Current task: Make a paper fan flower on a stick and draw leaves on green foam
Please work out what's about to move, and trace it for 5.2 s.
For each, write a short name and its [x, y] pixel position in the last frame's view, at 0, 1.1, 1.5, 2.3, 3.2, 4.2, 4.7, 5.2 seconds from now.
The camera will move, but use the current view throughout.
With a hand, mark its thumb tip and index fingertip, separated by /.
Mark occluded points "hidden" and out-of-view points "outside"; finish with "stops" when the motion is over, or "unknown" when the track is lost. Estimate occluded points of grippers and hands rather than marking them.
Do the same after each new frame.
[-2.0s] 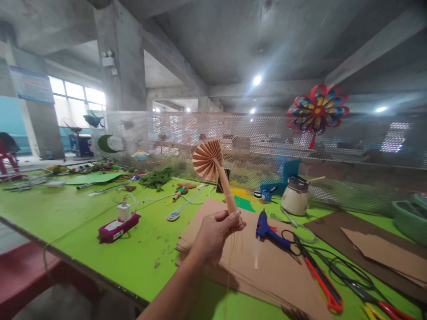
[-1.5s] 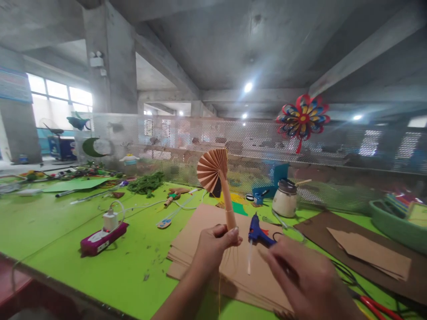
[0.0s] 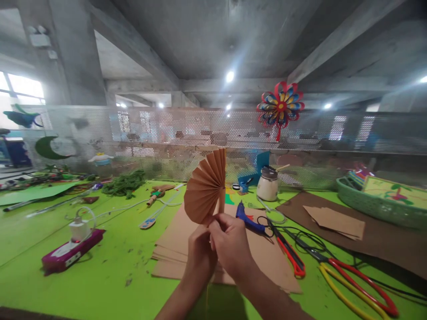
brown paper fan flower on a stick: [217, 193] [228, 200] [235, 200] [235, 203] [237, 198] [232, 196] [229, 198] [233, 196]
left hand: [220, 237]/[219, 246] [216, 232]/[223, 234] [217, 229]/[223, 224] [223, 232]/[224, 238] [242, 242]/[239, 249] [237, 235]/[234, 244] stops
right hand: [209, 220]/[211, 235] [218, 210]/[223, 220] [232, 201]/[239, 201] [231, 202]/[233, 203] [243, 186]/[245, 191] [240, 198]/[242, 198] [236, 206]/[237, 213] [261, 202]/[259, 203]

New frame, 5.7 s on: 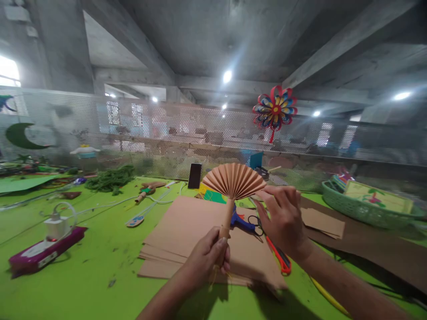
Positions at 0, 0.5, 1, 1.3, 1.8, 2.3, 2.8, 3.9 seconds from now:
brown paper fan flower on a stick: [232, 197] [233, 198] [228, 195] [223, 195] [229, 198] [232, 200] [220, 187] [194, 179]
left hand: [229, 237]/[226, 246] [230, 237]/[226, 248] [227, 233]/[225, 240] [223, 232]/[223, 238] [226, 234]/[226, 241] [229, 236]/[228, 243] [223, 227]/[226, 226] [208, 206]/[211, 201]
right hand: [259, 200]/[256, 196] [253, 199]/[251, 203] [240, 207]/[237, 217] [234, 208]/[230, 217] [233, 213]/[229, 218] [236, 216]/[230, 219] [269, 199]/[268, 192] [220, 237]/[218, 253]

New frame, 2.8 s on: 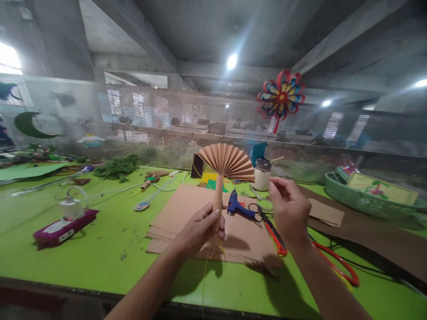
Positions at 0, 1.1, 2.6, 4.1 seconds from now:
brown paper fan flower on a stick: [221, 174] [195, 167] [203, 170] [196, 177]
left hand: [222, 211]/[226, 211] [209, 192]/[212, 188] [218, 196]/[217, 202] [203, 194]/[203, 192]
right hand: [268, 186]/[268, 180] [220, 221]/[218, 234] [207, 226]/[212, 238] [220, 223]/[218, 224]

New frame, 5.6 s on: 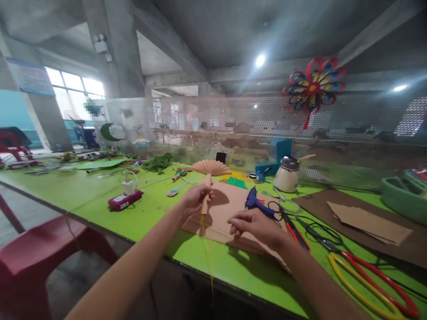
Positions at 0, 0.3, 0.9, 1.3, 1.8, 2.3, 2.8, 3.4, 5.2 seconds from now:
brown paper fan flower on a stick: [209, 177] [213, 180] [247, 199] [247, 199] [245, 200] [246, 200] [220, 179] [248, 193] [214, 172]
left hand: [210, 181]/[214, 181] [213, 191]/[217, 192] [250, 226]/[248, 229] [249, 226]/[246, 223] [246, 221]/[253, 230] [252, 223]/[255, 226] [228, 195]/[227, 196] [249, 213]/[245, 212] [223, 183]/[222, 184]
right hand: [229, 224]/[229, 231] [233, 211]/[233, 220] [243, 198]/[237, 205] [243, 198]/[238, 204] [242, 200]/[236, 205] [243, 201]/[237, 207] [240, 204]/[241, 210] [251, 199]/[248, 204] [219, 234]/[217, 246]

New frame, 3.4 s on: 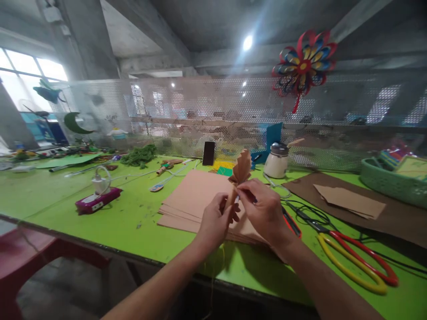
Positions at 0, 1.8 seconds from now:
brown paper fan flower on a stick: [237, 183] [199, 162]
left hand: [239, 205]/[235, 204] [209, 174]/[208, 176]
right hand: [241, 190]/[237, 195] [206, 230]/[205, 244]

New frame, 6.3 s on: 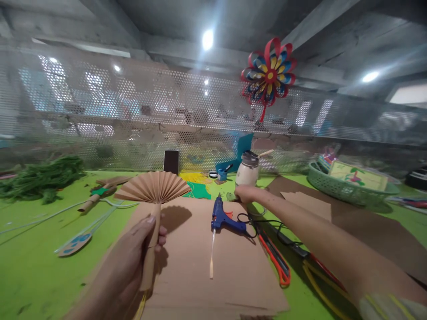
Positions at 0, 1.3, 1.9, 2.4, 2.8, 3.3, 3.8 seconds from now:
brown paper fan flower on a stick: [157, 203] [187, 219] [199, 222] [205, 222] [207, 222] [200, 219] [197, 210]
small pleated brown paper leaf: hidden [213, 234] [207, 236] [206, 235] [203, 240] [190, 227] [176, 218]
blue hot glue gun: [222, 218] [222, 218] [222, 218] [222, 218] [222, 218] [221, 227] [219, 218]
left hand: [156, 221]/[162, 218] [189, 246]/[193, 248] [197, 250]/[203, 249] [196, 254]/[204, 276] [204, 259]/[206, 271] [197, 255]/[200, 262] [184, 249]/[190, 254]
right hand: [230, 190]/[230, 185] [210, 249]/[217, 247] [202, 252]/[206, 254] [202, 248]/[206, 254] [201, 250]/[205, 258] [228, 224]/[225, 229] [223, 224]/[226, 220]

